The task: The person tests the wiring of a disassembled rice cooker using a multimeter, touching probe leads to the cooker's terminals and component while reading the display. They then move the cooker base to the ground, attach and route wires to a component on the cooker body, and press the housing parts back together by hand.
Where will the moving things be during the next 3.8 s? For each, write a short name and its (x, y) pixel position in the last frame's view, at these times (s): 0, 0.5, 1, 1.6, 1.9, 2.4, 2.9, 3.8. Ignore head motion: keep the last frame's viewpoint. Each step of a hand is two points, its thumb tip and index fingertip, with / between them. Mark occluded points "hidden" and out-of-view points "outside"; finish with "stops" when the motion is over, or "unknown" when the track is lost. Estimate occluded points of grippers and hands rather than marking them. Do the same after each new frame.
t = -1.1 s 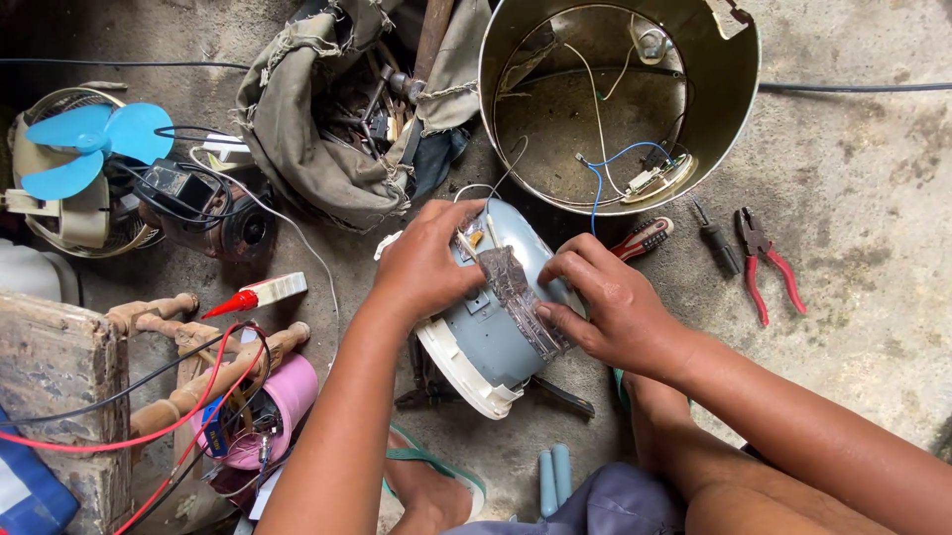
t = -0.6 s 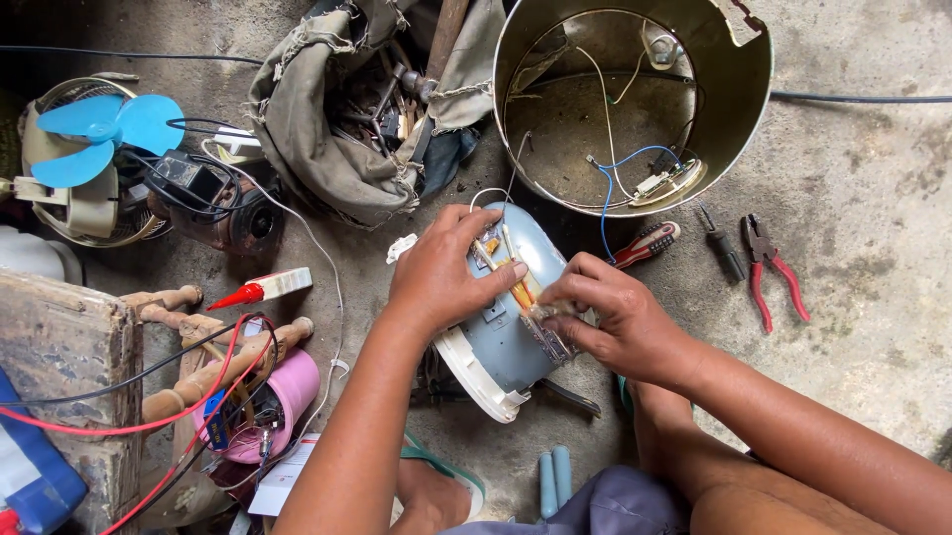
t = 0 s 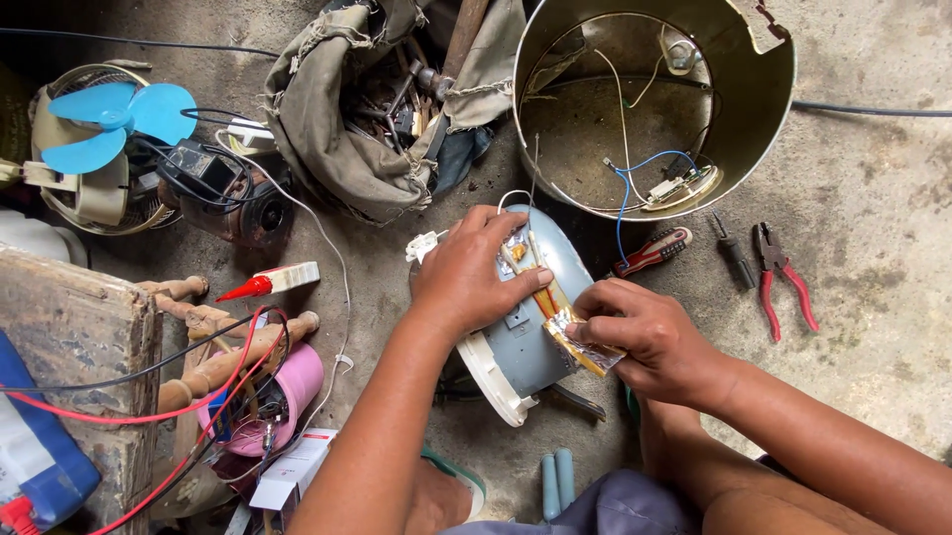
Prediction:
silver foil tape strip: (586, 343) (589, 355) (594, 364) (575, 329) (561, 313) (559, 318) (547, 309) (552, 316)
left hand: (549, 278)/(521, 218) (557, 292)/(529, 225) (558, 293)/(532, 227) (540, 254)/(528, 216) (520, 239)/(519, 199) (502, 257)/(514, 199) (484, 251)/(484, 174) (492, 264)/(492, 190)
right hand: (600, 347)/(577, 334) (612, 368)/(579, 357) (619, 382)/(592, 372) (570, 350)/(583, 326) (546, 313)/(570, 291) (543, 303)/(546, 281) (529, 279)/(565, 239) (528, 271)/(562, 224)

